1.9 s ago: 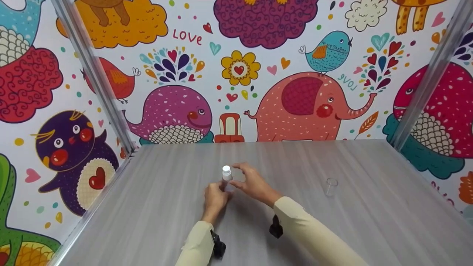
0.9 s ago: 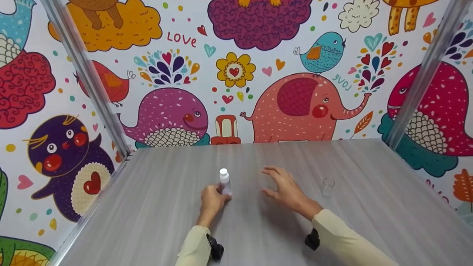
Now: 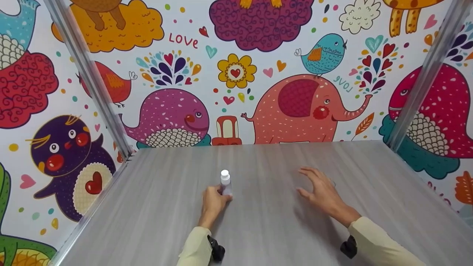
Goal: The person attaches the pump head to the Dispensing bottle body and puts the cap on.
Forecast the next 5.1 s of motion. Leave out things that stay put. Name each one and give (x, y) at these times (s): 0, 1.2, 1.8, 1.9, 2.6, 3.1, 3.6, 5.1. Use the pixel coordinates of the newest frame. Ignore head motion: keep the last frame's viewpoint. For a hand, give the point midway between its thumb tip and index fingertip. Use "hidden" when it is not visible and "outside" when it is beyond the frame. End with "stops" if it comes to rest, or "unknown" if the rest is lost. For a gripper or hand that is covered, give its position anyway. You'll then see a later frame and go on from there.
right hand: (297, 184) (324, 186) (327, 190) (328, 190) (326, 191) (327, 193) (327, 192) (325, 187)

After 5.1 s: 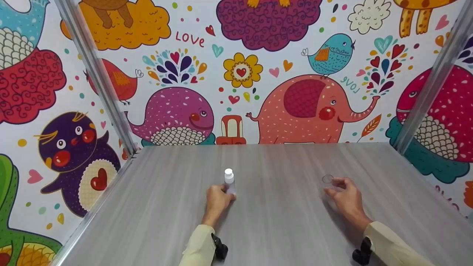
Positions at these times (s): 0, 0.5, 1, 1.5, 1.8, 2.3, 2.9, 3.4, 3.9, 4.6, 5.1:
clear plastic cap: (329, 183) (327, 180) (323, 175) (319, 174) (318, 172) (314, 170) (309, 168) (302, 170) (296, 171) (285, 172) (278, 174)
right hand: (330, 189) (327, 186) (323, 180) (319, 179) (318, 179) (313, 176) (309, 174) (300, 174) (293, 176) (283, 176) (278, 178)

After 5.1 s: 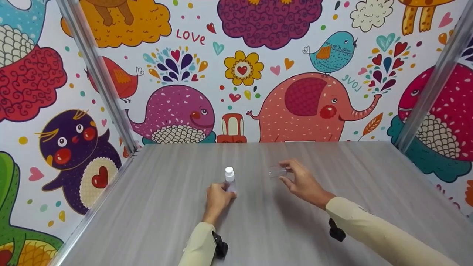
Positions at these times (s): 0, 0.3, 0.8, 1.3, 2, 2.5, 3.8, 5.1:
clear plastic cap: (279, 172) (273, 172) (265, 168) (256, 165) (246, 163) (238, 165) (230, 172) (230, 176)
right hand: (278, 176) (274, 177) (266, 172) (258, 167) (248, 165) (239, 166) (226, 172) (227, 176)

